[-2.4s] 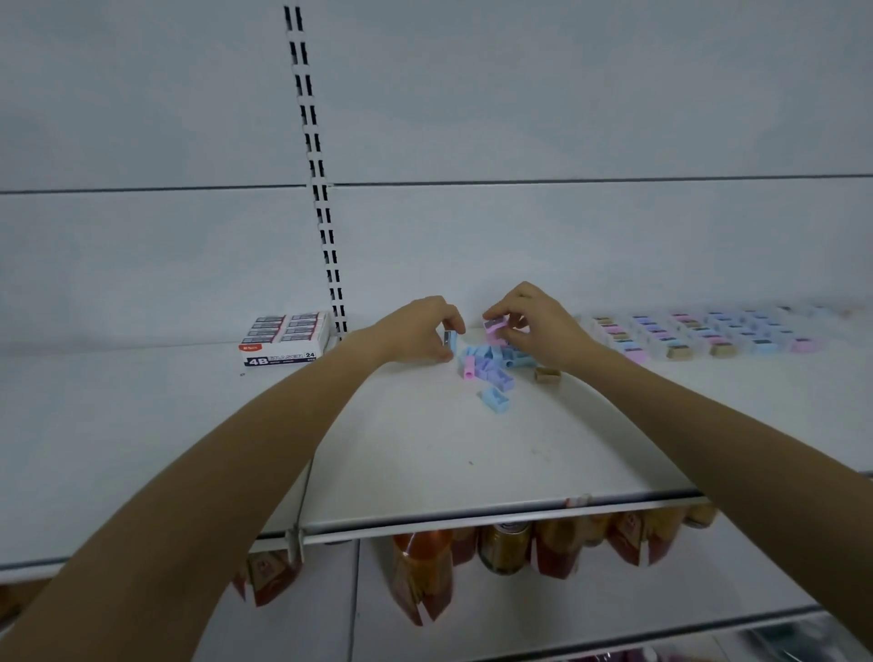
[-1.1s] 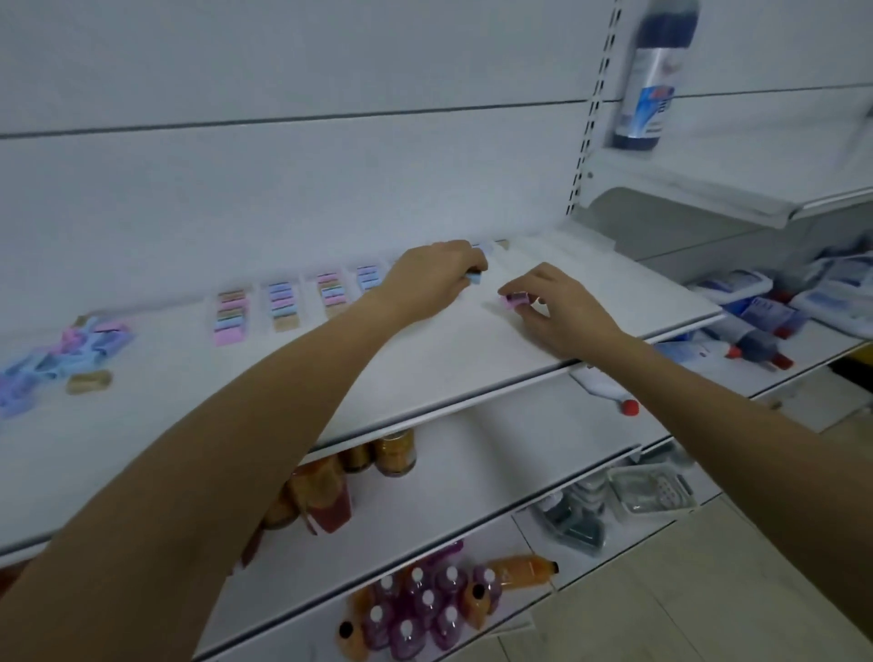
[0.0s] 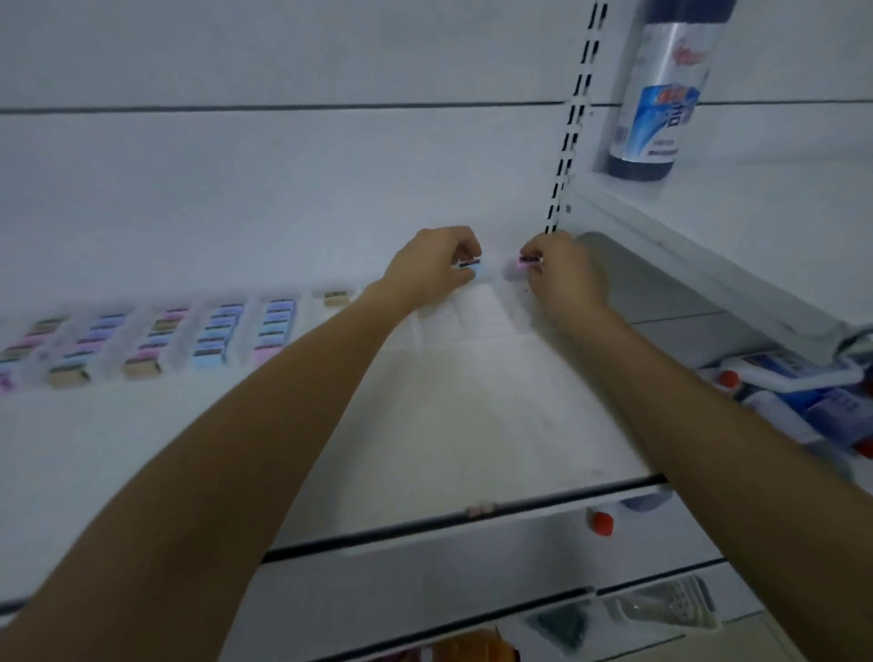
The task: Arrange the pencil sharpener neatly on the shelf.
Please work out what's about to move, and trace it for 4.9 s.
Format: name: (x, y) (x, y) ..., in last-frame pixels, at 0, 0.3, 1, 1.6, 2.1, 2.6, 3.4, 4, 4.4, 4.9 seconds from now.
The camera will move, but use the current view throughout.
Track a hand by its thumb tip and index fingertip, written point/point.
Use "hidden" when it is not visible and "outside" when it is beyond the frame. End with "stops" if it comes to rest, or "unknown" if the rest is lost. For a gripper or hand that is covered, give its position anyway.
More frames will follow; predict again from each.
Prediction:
light blue pencil sharpener: (471, 265) (480, 286) stops
pink pencil sharpener: (529, 261) (518, 287) stops
left hand: (467, 270)/(472, 259) (471, 282)/(474, 276) (473, 277)/(471, 286) (470, 251)/(467, 250) (150, 257)/(162, 251) outside outside outside outside outside
right hand: (545, 262)/(526, 250) (531, 280)/(521, 277) (540, 284)/(518, 277) (523, 266)/(503, 252) (281, 310)/(239, 297) outside outside outside outside outside

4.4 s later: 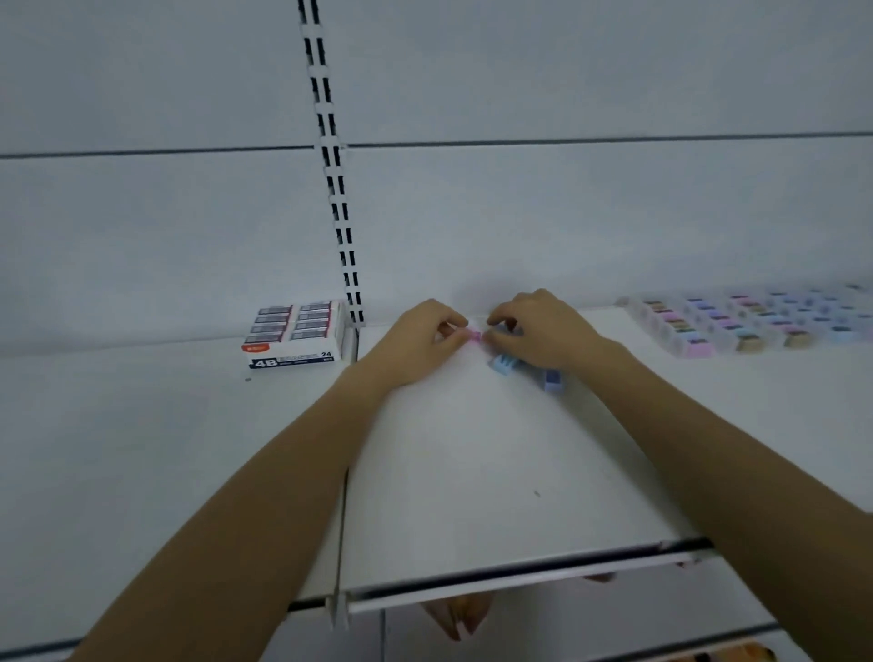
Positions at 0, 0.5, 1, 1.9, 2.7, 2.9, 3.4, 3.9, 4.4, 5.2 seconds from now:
pink pencil sharpener: (473, 336) (471, 339) (454, 311) (808, 266) outside outside outside outside outside outside
light blue pencil sharpener: (502, 328) (504, 304) (506, 302) outside outside outside outside outside outside outside
left hand: (468, 329)/(465, 322) (462, 340)/(461, 333) (450, 319)/(464, 295) (817, 273)/(818, 244) outside outside outside outside outside/(872, 288) outside/(868, 289)
right hand: (483, 329)/(488, 322) (510, 307)/(501, 278) (514, 310)/(495, 294) outside outside outside outside outside outside outside

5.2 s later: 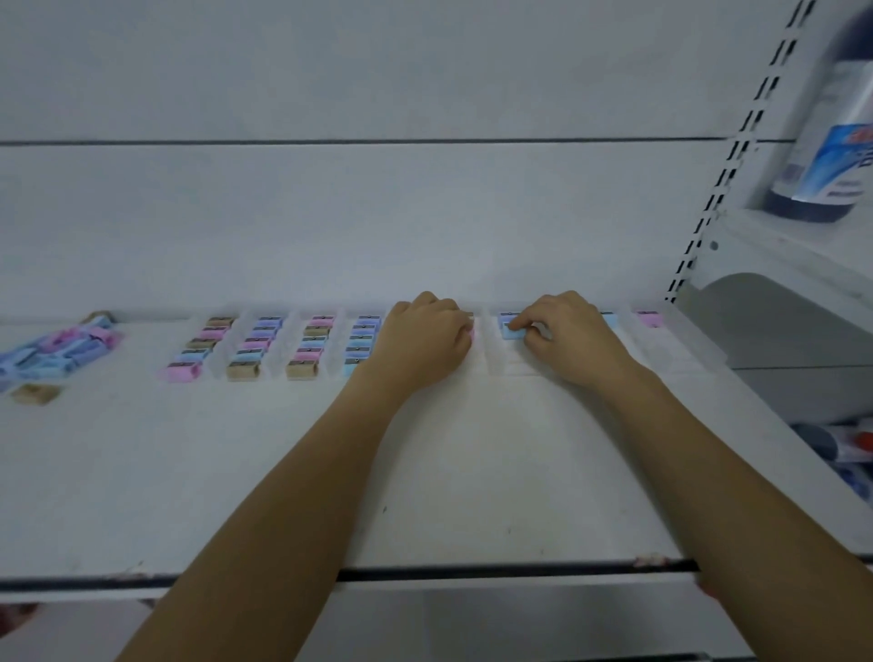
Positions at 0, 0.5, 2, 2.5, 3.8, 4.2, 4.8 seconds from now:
purple pencil sharpener: hidden hidden hidden outside (4, 311) outside (22, 321)
left hand: (465, 316)/(468, 317) (462, 322)/(473, 311) outside outside outside outside outside
right hand: (531, 324)/(510, 319) (530, 325)/(509, 321) outside/(2, 368) outside (6, 318)/(2, 286) outside (20, 326)/(27, 299)

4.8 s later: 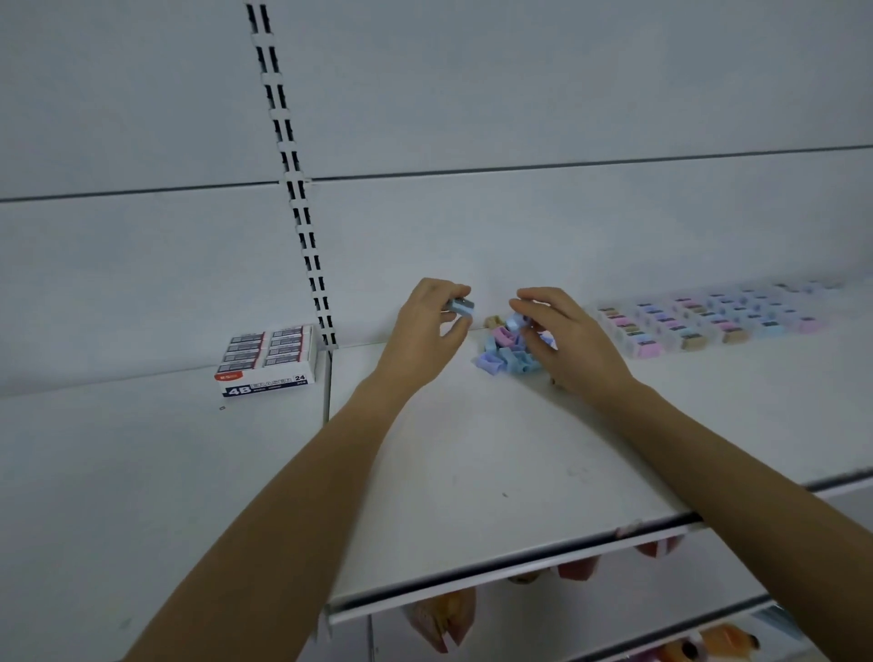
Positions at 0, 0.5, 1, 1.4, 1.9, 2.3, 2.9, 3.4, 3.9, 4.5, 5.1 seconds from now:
light blue pencil sharpener: (461, 306) (515, 299) outside outside outside (853, 243) (866, 283) (871, 289) (869, 289) stops
purple pencil sharpener: (524, 321) (586, 337) outside outside outside outside outside outside outside outside outside
left hand: (461, 315)/(463, 290) (509, 305)/(508, 290) outside outside outside (850, 248)/(849, 239) (866, 277)/(850, 275) outside/(845, 282) outside/(845, 274) outside/(844, 207) (744, 262)/(709, 260)
right hand: (526, 325)/(513, 303) (585, 341)/(575, 327) outside outside outside outside outside outside outside outside (782, 297)/(744, 296)

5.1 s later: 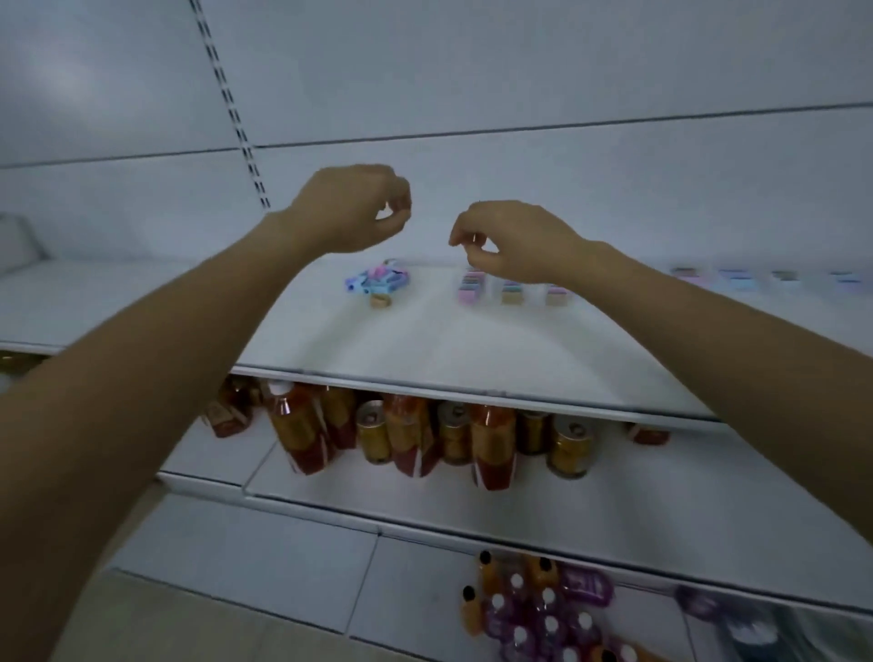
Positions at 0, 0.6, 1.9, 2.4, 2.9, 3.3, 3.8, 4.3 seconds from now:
purple pencil sharpener: hidden (349, 278) (328, 255) (321, 257) (328, 247) (366, 216) (595, 230) (766, 223)
light blue pencil sharpener: hidden hidden (353, 252) (349, 254) (357, 251) (408, 266) (675, 334) (864, 333)
left hand: (407, 205)/(407, 205) (339, 277)/(348, 262) (325, 262)/(337, 245) (335, 265)/(321, 251) (333, 251)/(332, 245) (370, 219)/(379, 213) (601, 224)/(610, 214) (776, 219)/(774, 212)
right hand: (471, 241)/(454, 240) (383, 243)/(376, 241) (354, 260)/(352, 241) (349, 264)/(350, 244) (355, 258)/(365, 252) (408, 272)/(408, 265) (668, 341)/(668, 322) (851, 338)/(849, 320)

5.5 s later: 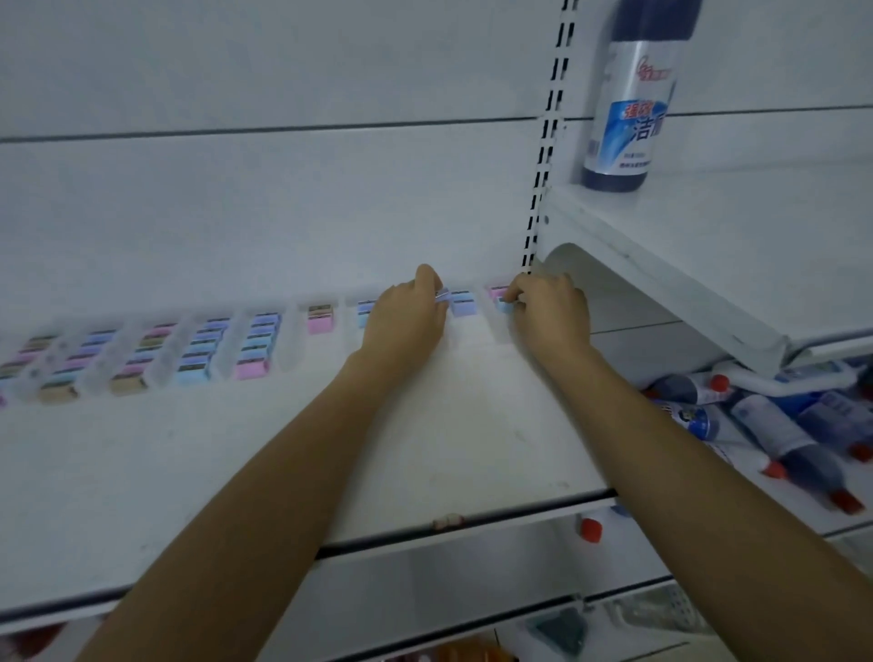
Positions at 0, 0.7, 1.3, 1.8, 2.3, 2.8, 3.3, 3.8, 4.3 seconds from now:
purple pencil sharpener: (442, 295) (434, 287) (317, 333) (319, 338) (314, 337) (314, 337) (314, 337) (314, 337) hidden
left hand: (438, 290)/(428, 286) (433, 285)/(423, 283) (318, 323)/(307, 320) (306, 315)/(313, 317) (287, 302)/(297, 297) (127, 264)/(146, 250) outside outside outside
right hand: (534, 304)/(509, 295) (524, 287)/(503, 276) (355, 334)/(342, 336) (354, 336)/(340, 339) (364, 336)/(342, 331) (245, 354)/(231, 348) outside outside outside

